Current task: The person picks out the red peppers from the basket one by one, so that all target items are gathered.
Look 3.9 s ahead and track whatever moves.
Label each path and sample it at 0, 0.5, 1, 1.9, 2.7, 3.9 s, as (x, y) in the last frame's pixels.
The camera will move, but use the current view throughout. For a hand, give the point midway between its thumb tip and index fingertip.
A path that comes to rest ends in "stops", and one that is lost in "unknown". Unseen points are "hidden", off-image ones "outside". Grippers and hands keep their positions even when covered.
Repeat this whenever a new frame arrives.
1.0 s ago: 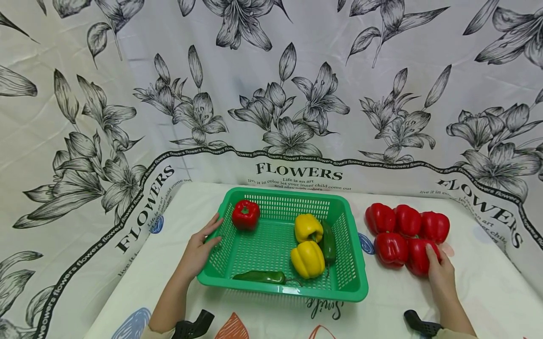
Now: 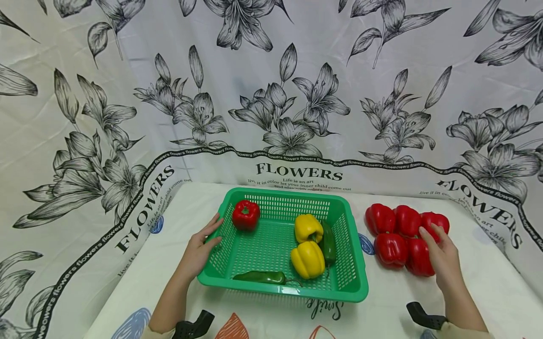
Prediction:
right hand: (426, 226) (391, 204) (361, 192) (303, 185) (259, 200) (241, 217)

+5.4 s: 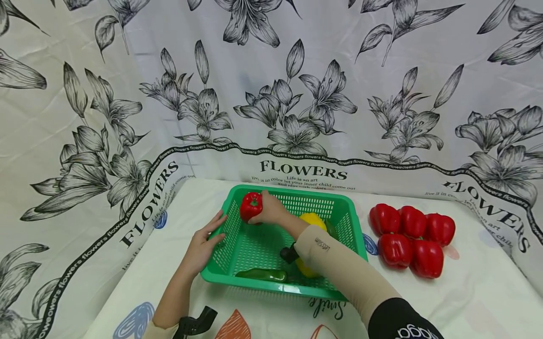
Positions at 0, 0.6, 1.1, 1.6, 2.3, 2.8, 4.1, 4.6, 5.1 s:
red bell pepper: (251, 207) (262, 203) (275, 208) (299, 215) (327, 223) (361, 228) (433, 252) (458, 256) (469, 257)
right hand: (247, 211) (256, 206) (268, 206) (293, 209) (323, 218) (358, 218) (437, 239) (467, 242) (481, 245)

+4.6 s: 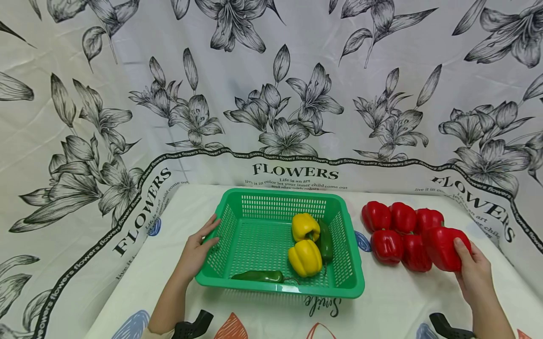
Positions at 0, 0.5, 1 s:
red bell pepper: (445, 249) (457, 249) (452, 252)
right hand: (454, 235) (468, 237) (462, 239)

